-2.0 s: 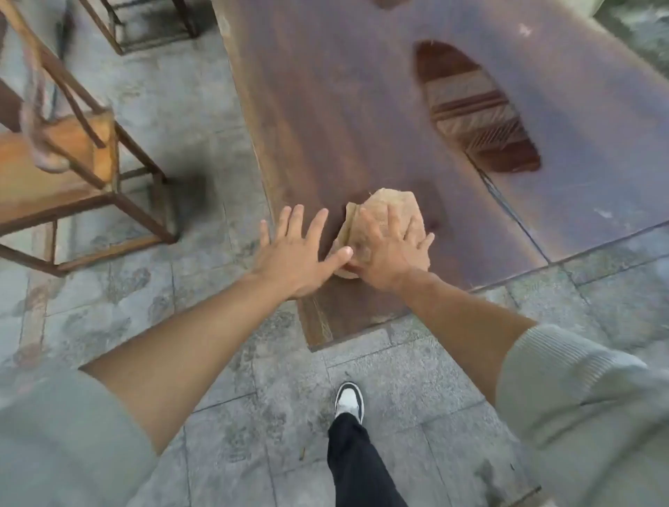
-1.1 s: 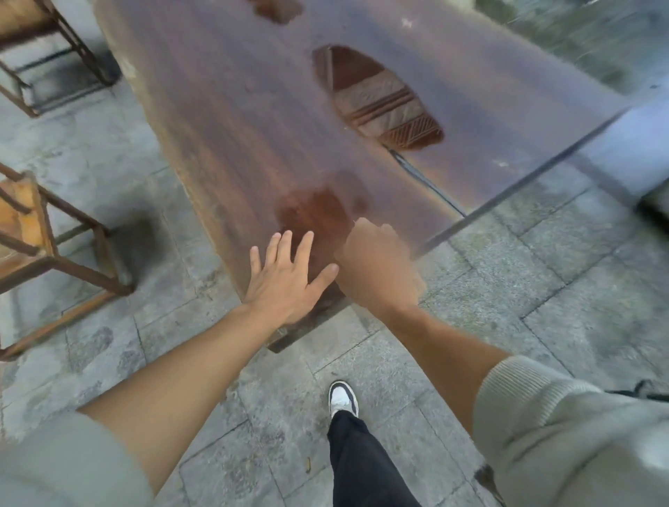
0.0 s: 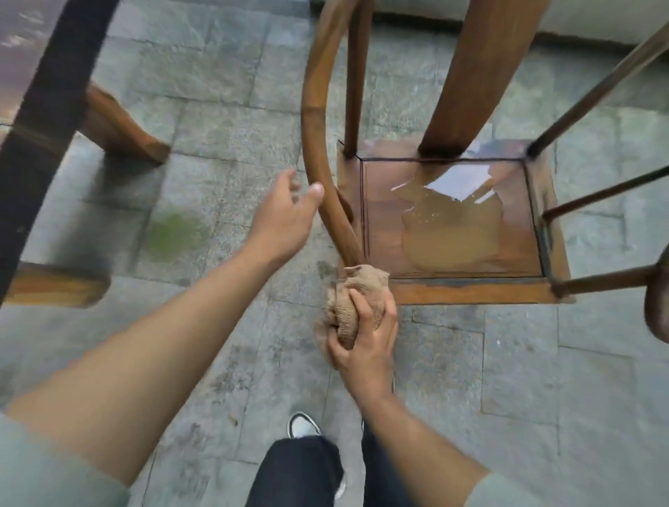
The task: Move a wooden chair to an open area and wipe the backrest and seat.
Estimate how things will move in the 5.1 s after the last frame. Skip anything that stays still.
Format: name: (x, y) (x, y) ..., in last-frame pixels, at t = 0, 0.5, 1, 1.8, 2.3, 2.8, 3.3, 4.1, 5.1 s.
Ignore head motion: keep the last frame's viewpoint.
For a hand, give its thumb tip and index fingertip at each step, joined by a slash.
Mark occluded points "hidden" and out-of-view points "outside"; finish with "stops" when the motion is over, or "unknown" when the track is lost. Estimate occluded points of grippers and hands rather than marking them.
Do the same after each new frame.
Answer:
beige cloth: (355, 303) (314, 187) (321, 20) outside outside outside outside outside (621, 262)
left hand: (318, 183)/(297, 167) (321, 132)/(319, 134) outside outside outside outside outside (643, 350)/(632, 328) (626, 300)/(650, 312)
right hand: (328, 331)/(350, 290) (294, 196)/(318, 164) (297, 20)/outside outside outside outside outside outside/(665, 343) (624, 274)/(596, 263)

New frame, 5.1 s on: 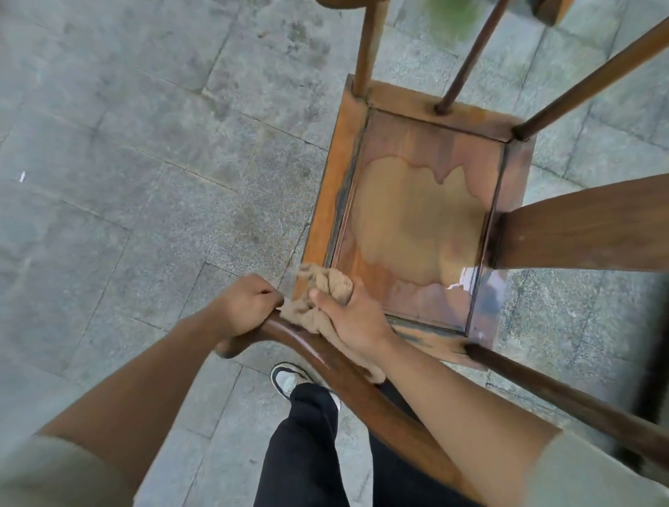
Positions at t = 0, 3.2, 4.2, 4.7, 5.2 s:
beige cloth: (324, 303) (461, 126) (364, 132) (424, 142) (393, 177)
left hand: (279, 299)/(259, 311) (368, 84)/(357, 106) (340, 83)/(347, 103) (366, 108)/(351, 83) (351, 107)/(355, 104)
right hand: (311, 291)/(329, 284) (439, 126)/(462, 108) (339, 132)/(350, 111) (407, 137)/(419, 120) (374, 164)/(402, 157)

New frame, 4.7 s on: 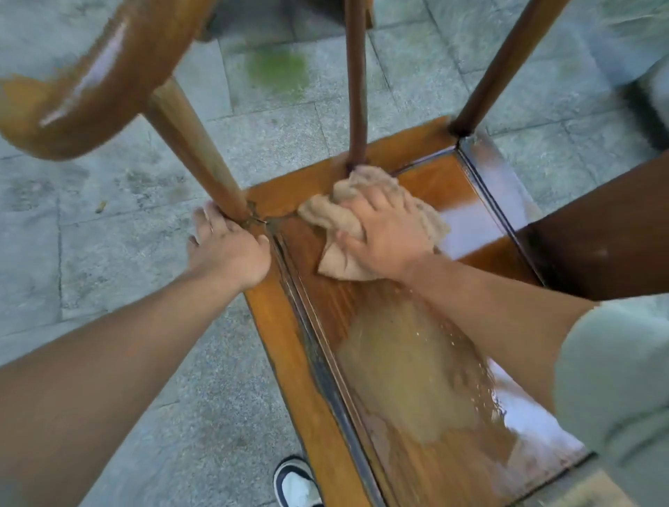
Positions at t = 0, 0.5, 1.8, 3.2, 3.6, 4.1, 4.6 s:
beige cloth: (366, 222) (363, 295) (385, 316) (594, 393) (661, 469) (509, 430) outside
left hand: (261, 233)/(218, 215) (240, 248)/(243, 236) (344, 248)/(359, 219) (482, 306)/(498, 271) (478, 308)/(501, 272) (480, 309)/(502, 269) (487, 311)/(516, 271)
right hand: (340, 231)/(338, 199) (326, 298)/(355, 260) (347, 311)/(375, 283) (579, 368)/(637, 389) outside (484, 409)/(519, 428) outside

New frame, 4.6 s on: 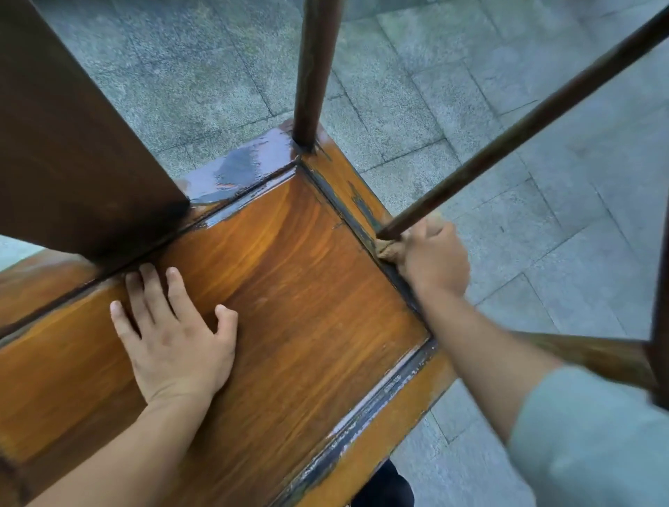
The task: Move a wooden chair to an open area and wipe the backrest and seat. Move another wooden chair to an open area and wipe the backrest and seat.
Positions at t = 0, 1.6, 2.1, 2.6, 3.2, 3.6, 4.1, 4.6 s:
beige cloth: (402, 243) hidden (512, 473) outside hidden hidden hidden hidden
left hand: (218, 302)/(162, 272) (444, 355)/(415, 313) (474, 449)/(439, 397) outside unknown

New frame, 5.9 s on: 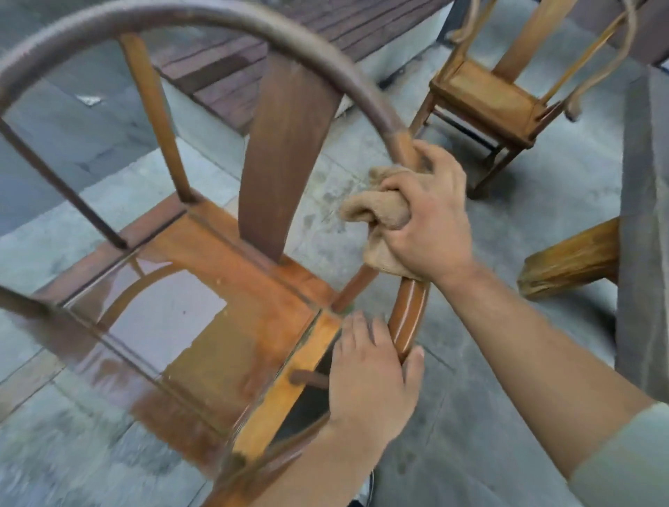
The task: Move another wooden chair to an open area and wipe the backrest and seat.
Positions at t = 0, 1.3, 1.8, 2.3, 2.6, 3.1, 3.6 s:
beige cloth: (389, 217) (346, 28) (194, 18) (47, 60) outside outside outside
left hand: (419, 344)/(386, 327) (454, 146)/(434, 141) (423, 177)/(405, 179) (270, 51)/(216, 46) (122, 12)/(114, 46) outside outside
right hand: (376, 218)/(379, 191) (346, 27)/outside (196, 11)/outside (49, 55)/outside outside outside outside

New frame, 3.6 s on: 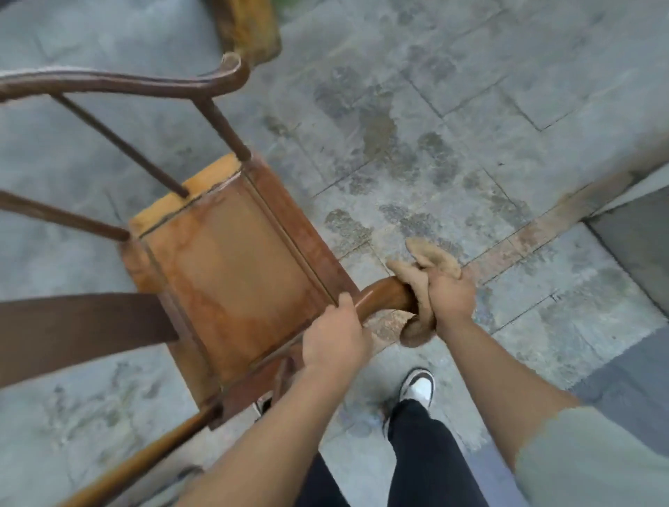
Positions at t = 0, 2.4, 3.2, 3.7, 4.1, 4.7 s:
beige cloth: (423, 284) (164, 245) (189, 312) (206, 360) (212, 370) (251, 349)
right hand: (427, 270)/(437, 279) (147, 254)/(135, 245) unknown

